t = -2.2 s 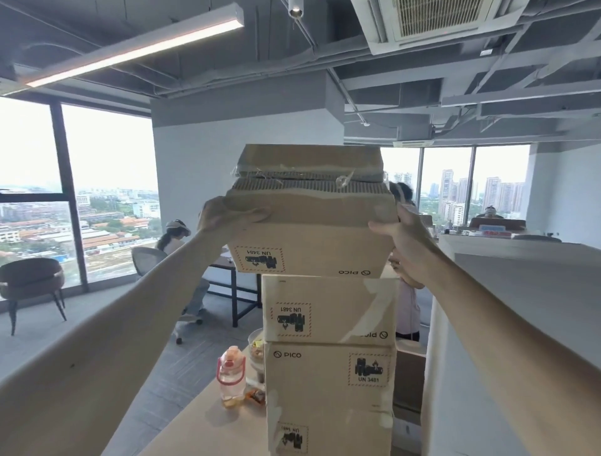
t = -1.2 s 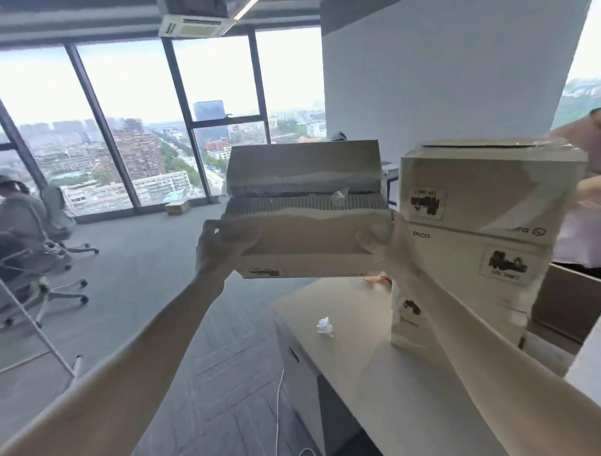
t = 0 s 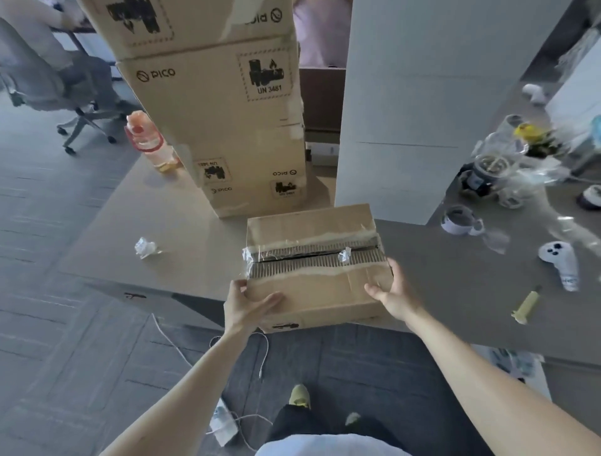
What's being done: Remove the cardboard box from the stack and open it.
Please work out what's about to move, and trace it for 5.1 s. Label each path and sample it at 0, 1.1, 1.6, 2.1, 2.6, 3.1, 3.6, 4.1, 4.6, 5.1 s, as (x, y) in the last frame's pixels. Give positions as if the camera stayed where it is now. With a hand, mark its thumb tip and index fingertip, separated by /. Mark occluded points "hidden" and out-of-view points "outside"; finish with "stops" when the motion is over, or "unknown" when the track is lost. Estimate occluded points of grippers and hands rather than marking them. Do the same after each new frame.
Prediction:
brown cardboard box with torn flaps: (315, 266) (313, 252) (314, 254) (306, 253) (299, 241) (309, 260) (319, 261) (326, 259) (330, 264) (319, 256)
left hand: (282, 295)/(253, 282) (297, 258)/(300, 215) (300, 258)/(295, 219) (302, 247)/(289, 226) (281, 182)/(281, 164) (294, 218)/(287, 185) (304, 252)/(302, 215) (306, 269)/(297, 234) (310, 266)/(297, 257) (268, 235)/(270, 221)
right hand: (364, 284)/(385, 259) (309, 275)/(317, 247) (307, 281)/(321, 255) (310, 270)/(322, 247) (330, 288)/(334, 281) (344, 308)/(359, 288) (328, 279)/(325, 267) (378, 242)/(371, 233) (375, 261)/(384, 235) (374, 269)/(373, 234)

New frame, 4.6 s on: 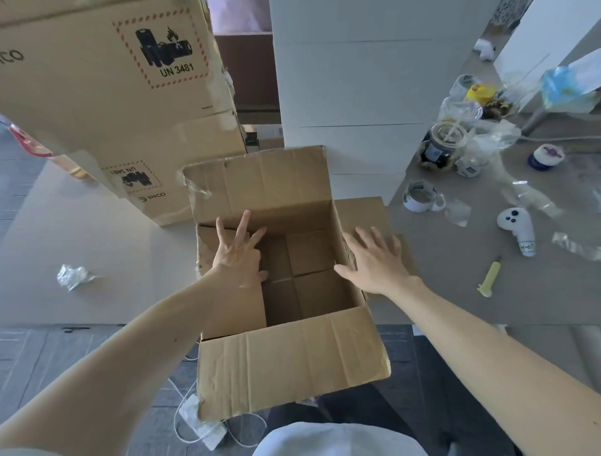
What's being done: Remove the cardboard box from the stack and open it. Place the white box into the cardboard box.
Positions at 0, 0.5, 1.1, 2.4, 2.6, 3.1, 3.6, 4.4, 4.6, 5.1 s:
brown cardboard box with torn flaps: (286, 280) (271, 279) (267, 305) (252, 340) stops
white box: hidden hidden hidden outside outside outside outside hidden hidden (155, 221)
left hand: (269, 275)/(253, 265) (210, 254)/(210, 235) (210, 255)/(197, 213) (212, 71)/(208, 65) outside outside outside unknown
right hand: (338, 263)/(345, 230) (339, 269)/(333, 230) (346, 286)/(331, 244) (331, 132)/(333, 77) outside unknown

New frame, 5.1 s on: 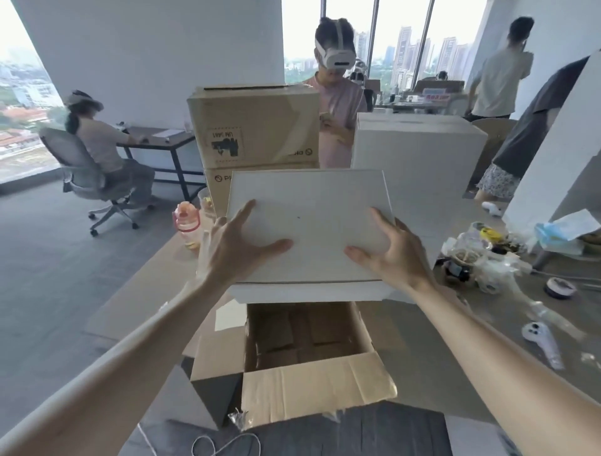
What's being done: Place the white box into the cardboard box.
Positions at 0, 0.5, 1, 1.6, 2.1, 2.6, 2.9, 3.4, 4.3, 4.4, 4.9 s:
brown cardboard box with torn flaps: (305, 353) (305, 353) (305, 353) (305, 353) (313, 342) (313, 336) (306, 336) (305, 331) (305, 313) (305, 313) (304, 318)
white box: (312, 233) (304, 284) (306, 309) (304, 325) (299, 330) stops
left hand: (290, 236)/(252, 198) (290, 290)/(258, 260) (293, 316)/(265, 290) (271, 328)/(258, 308) (248, 321)/(234, 313) (239, 322)/(217, 324) (229, 327)/(213, 329) (237, 287)/(241, 295) (244, 292)/(245, 300) (240, 286)/(241, 296) (252, 274)/(257, 283)
right hand: (345, 249)/(371, 208) (333, 295)/(352, 261) (333, 316)/(346, 288) (347, 329)/(345, 314) (373, 310)/(384, 306) (386, 289)/(380, 286) (337, 292)/(333, 290) (342, 333)/(338, 314) (358, 322)/(364, 300) (351, 316)/(365, 300) (347, 322)/(363, 319)

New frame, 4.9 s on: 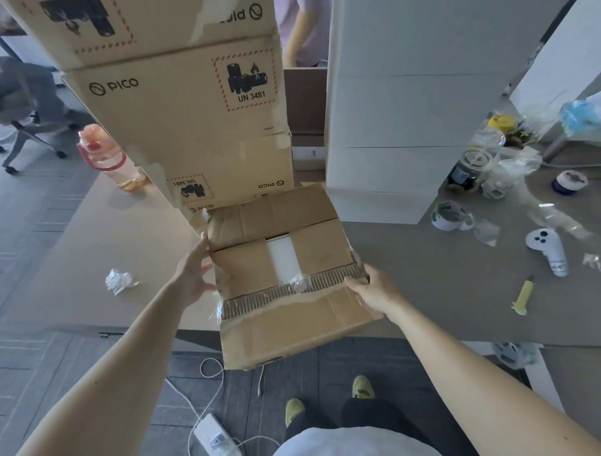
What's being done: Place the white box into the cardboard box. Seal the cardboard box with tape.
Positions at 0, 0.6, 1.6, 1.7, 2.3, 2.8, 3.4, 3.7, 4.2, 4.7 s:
brown cardboard box with torn flaps: (289, 277) (305, 296) (424, 291) (427, 291) stops
roll of clear packing tape: (515, 354) (515, 354) (515, 354) (515, 354) (515, 354) (533, 374) (544, 363) outside (497, 286) (431, 275)
left hand: (208, 232)/(220, 240) (270, 273)/(262, 257) (388, 269)/(395, 240) (421, 269)/(437, 247) (474, 283)/(462, 255) (471, 284)/(460, 256) (474, 283)/(461, 255) (492, 279)/(466, 258) (450, 261)/(444, 271) (368, 257)/(364, 267)
right hand: (343, 275)/(359, 262) (368, 288)/(369, 288) (506, 299)/(500, 298) (516, 300)/(508, 302) (529, 333)/(554, 330) (527, 342)/(542, 346) (546, 333)/(541, 342) outside/(597, 298) (478, 271)/(468, 262) (409, 261)/(445, 267)

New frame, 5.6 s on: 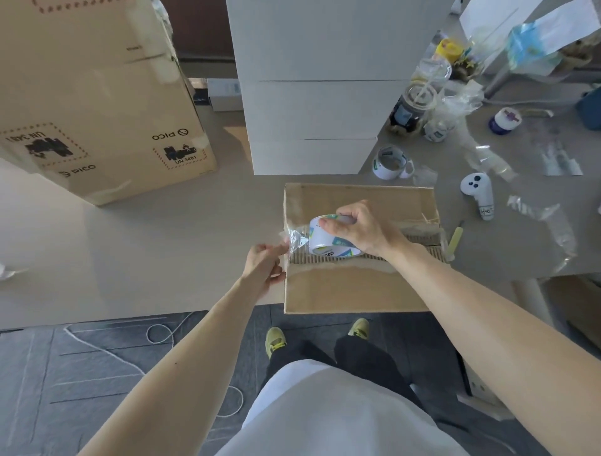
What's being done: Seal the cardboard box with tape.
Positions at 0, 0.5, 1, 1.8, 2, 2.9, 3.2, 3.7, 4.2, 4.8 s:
brown cardboard box with torn flaps: (362, 252) (368, 250) (372, 253) (381, 252) (378, 250) (386, 246) (390, 245) (353, 248) (374, 253) (374, 253)
roll of clear packing tape: (333, 237) (343, 235) (409, 235) (441, 239) (438, 236) (481, 240) (477, 249) (421, 249) (400, 251) (400, 251)
left hand: (289, 240)/(276, 255) (301, 226)/(291, 220) (297, 220)/(280, 201) (335, 224)/(320, 197) (366, 226)/(347, 198) (410, 225)/(390, 197) (408, 229)/(389, 199) (363, 228)/(343, 199) (388, 220)/(376, 193) (406, 235)/(400, 214)
right hand: (318, 221)/(355, 231) (327, 227)/(356, 241) (384, 222)/(419, 225) (413, 226)/(454, 229) (424, 224)/(460, 234) (476, 227)/(506, 235) (458, 238)/(499, 238) (403, 238)/(437, 239) (420, 231)/(422, 235) (452, 246)/(458, 245)

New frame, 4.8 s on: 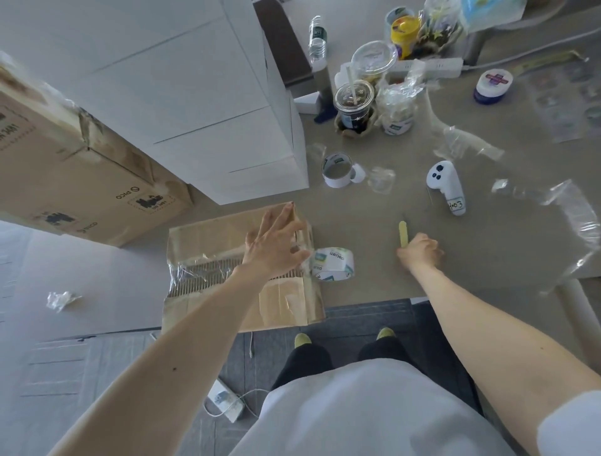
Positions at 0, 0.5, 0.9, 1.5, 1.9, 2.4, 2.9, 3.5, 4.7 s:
roll of clear packing tape: (332, 264) (332, 264) (333, 264) (356, 260) (358, 261) (357, 262) (370, 236) (370, 228) (418, 253)
yellow utility knife: (404, 235) (389, 238) (367, 262) (330, 264) (323, 266) (318, 269) (365, 281) (362, 260) (371, 268)
left hand: (306, 251)/(307, 229) (319, 230)/(318, 231) (343, 256)/(325, 250) (340, 252)/(329, 242) (343, 255)/(334, 250) (342, 255)/(335, 251) (355, 234)/(348, 234) (346, 226)/(345, 226) (387, 243)/(392, 233)
right hand: (404, 252)/(416, 249) (398, 256)/(397, 253) (374, 263)/(361, 281) (334, 272)/(340, 289) (326, 270)/(332, 288) (321, 273)/(324, 286) (373, 285)/(370, 291) (373, 268)/(379, 259) (424, 261)/(437, 249)

